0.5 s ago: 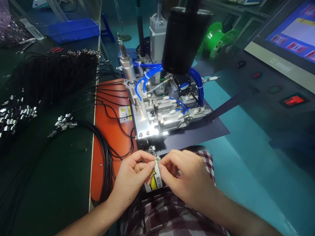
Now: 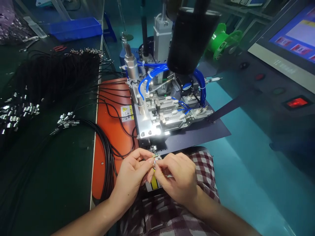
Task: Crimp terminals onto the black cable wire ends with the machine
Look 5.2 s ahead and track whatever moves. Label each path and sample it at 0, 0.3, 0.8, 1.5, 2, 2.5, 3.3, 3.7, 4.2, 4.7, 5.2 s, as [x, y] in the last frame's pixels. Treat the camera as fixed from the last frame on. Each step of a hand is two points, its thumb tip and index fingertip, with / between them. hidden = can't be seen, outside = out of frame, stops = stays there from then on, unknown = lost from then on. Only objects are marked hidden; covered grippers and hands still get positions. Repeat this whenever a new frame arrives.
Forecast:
left hand: [156, 157]/[153, 159] [158, 159]/[156, 160] [156, 159]/[152, 161] [157, 159]/[154, 164] [160, 161]/[156, 166] [157, 157]/[155, 161] [159, 161]/[156, 166] stops
right hand: [158, 164]/[159, 172] [161, 160]/[164, 165] [158, 163]/[161, 173] [158, 160]/[160, 164] [162, 155]/[161, 161] [156, 164]/[158, 169] [158, 162]/[160, 164] stops

